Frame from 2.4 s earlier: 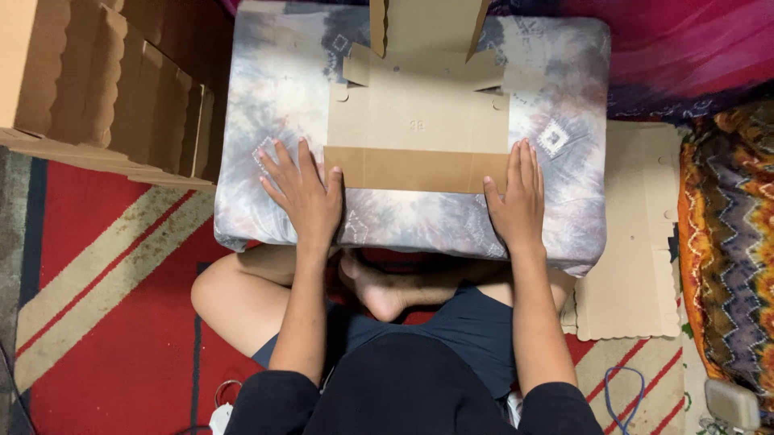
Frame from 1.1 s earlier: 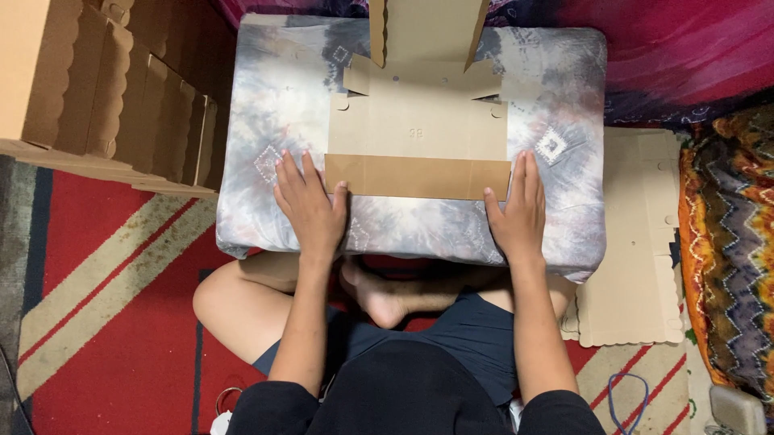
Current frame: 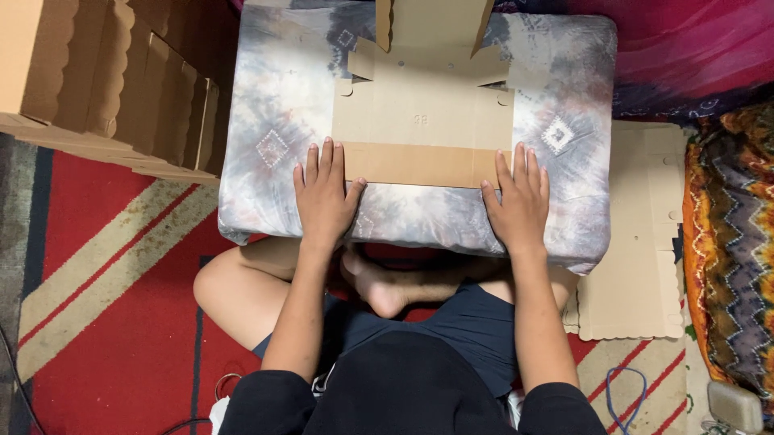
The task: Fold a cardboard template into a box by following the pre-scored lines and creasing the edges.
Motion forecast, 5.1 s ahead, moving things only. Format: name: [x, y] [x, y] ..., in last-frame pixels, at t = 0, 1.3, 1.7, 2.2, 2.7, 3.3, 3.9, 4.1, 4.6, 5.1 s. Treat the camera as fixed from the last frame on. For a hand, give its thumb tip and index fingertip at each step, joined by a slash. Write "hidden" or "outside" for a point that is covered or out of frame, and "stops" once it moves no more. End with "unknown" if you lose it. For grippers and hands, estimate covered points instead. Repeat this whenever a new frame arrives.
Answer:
left hand: [364, 181]/[339, 145] [364, 177]/[345, 141] [346, 179]/[317, 145] [419, 188]/[416, 151] [378, 178]/[356, 140] [420, 183]/[412, 148] [394, 182]/[373, 142] [371, 178]/[343, 141] [371, 179]/[351, 145] [413, 190]/[401, 146]
right hand: [483, 183]/[497, 154] [476, 180]/[493, 150] [493, 174]/[521, 140] [422, 187]/[428, 150] [462, 182]/[491, 144] [418, 186]/[426, 144] [451, 184]/[476, 144] [476, 181]/[507, 148] [473, 182]/[490, 145] [432, 186]/[456, 147]

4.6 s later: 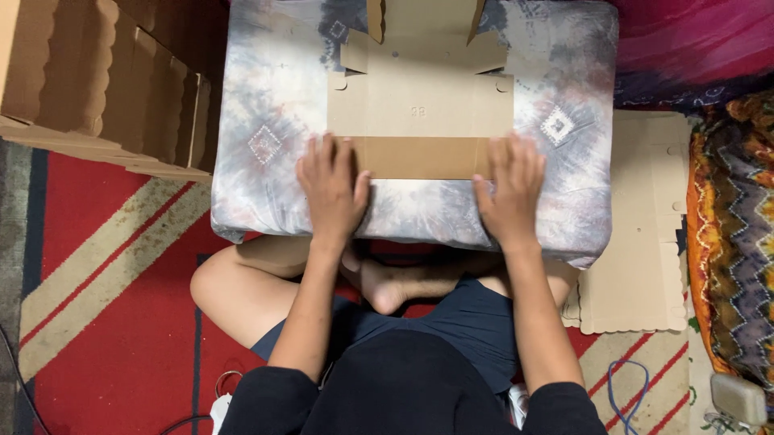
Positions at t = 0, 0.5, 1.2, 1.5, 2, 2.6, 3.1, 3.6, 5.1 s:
left hand: [368, 173]/[348, 138] [411, 183]/[399, 139] [344, 173]/[315, 134] [420, 178]/[413, 141] [402, 170]/[385, 132] [355, 160]/[312, 132] [412, 175]/[406, 139] [406, 169]/[392, 127] [368, 156]/[354, 128]
right hand: [473, 174]/[490, 137] [431, 179]/[455, 139] [475, 176]/[499, 137] [421, 179]/[425, 141] [447, 168]/[461, 132] [487, 165]/[518, 142] [416, 183]/[417, 140] [441, 169]/[460, 130] [465, 159]/[487, 130]

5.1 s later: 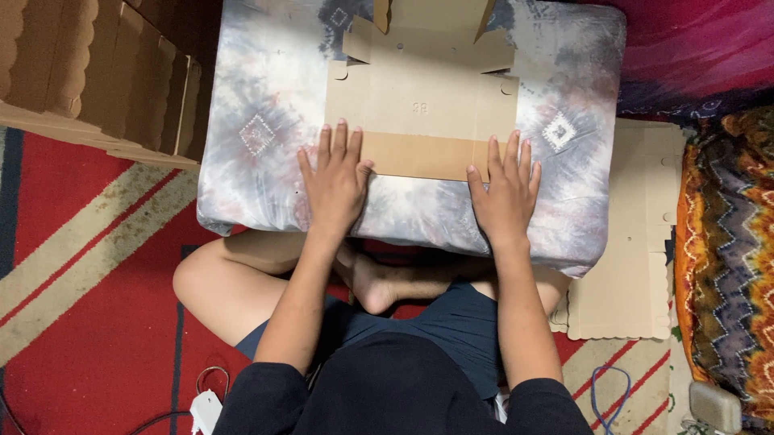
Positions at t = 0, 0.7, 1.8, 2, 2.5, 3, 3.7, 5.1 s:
left hand: [371, 162]/[358, 131] [370, 165]/[343, 123] [332, 159]/[303, 125] [345, 163]/[321, 120] [430, 181]/[416, 134] [373, 170]/[332, 122] [417, 178]/[410, 138] [349, 159]/[306, 115]
right hand: [469, 170]/[493, 140] [478, 173]/[518, 133] [495, 166]/[529, 129] [506, 166]/[521, 130] [426, 179]/[440, 135] [476, 174]/[519, 136] [417, 185]/[418, 145] [515, 167]/[530, 133]

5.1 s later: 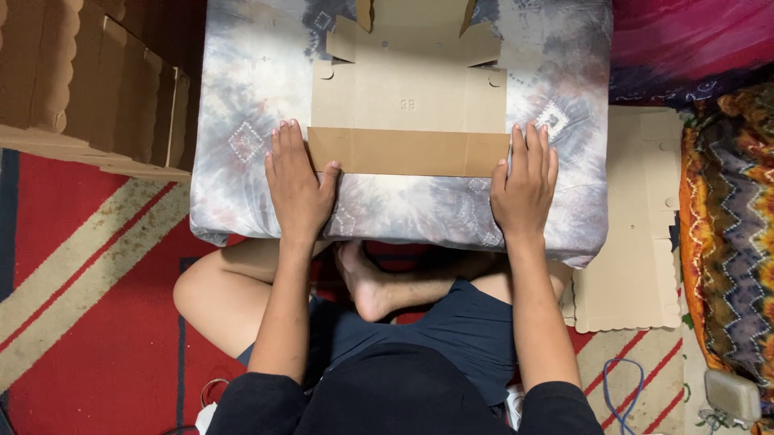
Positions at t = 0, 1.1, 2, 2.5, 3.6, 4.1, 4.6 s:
left hand: [338, 165]/[293, 124] [411, 181]/[397, 137] [381, 173]/[365, 130] [407, 185]/[402, 141] [408, 172]/[392, 128] [348, 173]/[315, 130] [418, 173]/[418, 135]
right hand: [503, 163]/[515, 128] [422, 175]/[428, 140] [445, 174]/[453, 138] [423, 182]/[428, 147] [428, 172]/[439, 131] [481, 169]/[517, 132] [416, 176]/[412, 140]

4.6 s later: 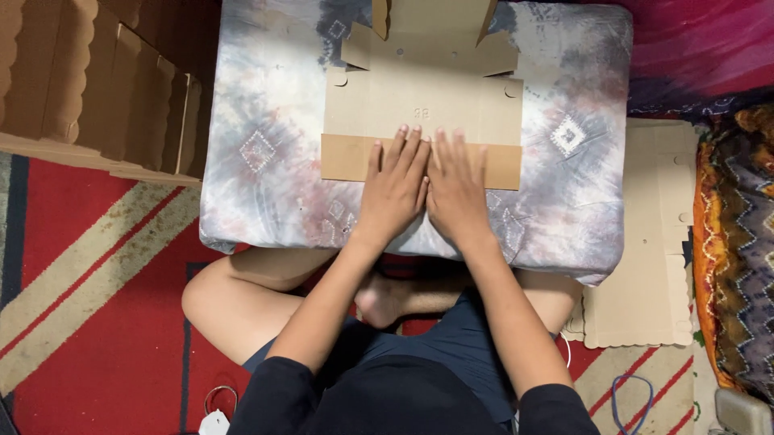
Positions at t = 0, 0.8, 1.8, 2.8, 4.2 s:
left hand: [428, 179]/[429, 140] [375, 181]/[342, 137] [411, 182]/[406, 140] [359, 174]/[341, 146] [417, 189]/[415, 147]
right hand: [425, 181]/[423, 146] [472, 180]/[510, 141] [423, 178]/[424, 143] [485, 172]/[496, 135] [438, 187]/[445, 146]

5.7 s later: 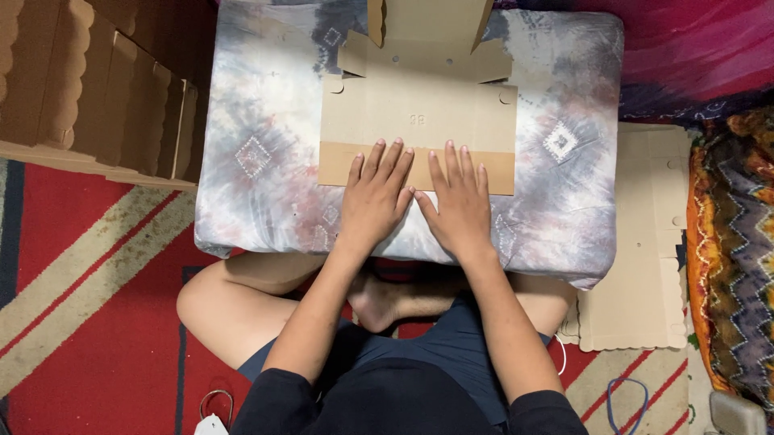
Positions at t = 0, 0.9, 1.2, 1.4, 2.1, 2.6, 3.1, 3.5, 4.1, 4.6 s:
left hand: [412, 190]/[410, 151] [396, 186]/[383, 149] [416, 194]/[414, 160] [413, 201]/[401, 157] [395, 198]/[353, 145] [421, 203]/[400, 154] [359, 189]/[326, 147] [406, 193]/[389, 141] [383, 195]/[362, 149] [387, 199]/[364, 151]
right hand: [416, 194]/[429, 155] [432, 199]/[452, 149] [412, 200]/[418, 159] [418, 204]/[435, 159] [463, 197]/[475, 157] [424, 203]/[444, 156] [478, 199]/[515, 161] [438, 184]/[449, 142] [465, 199]/[499, 158] [458, 206]/[479, 160]

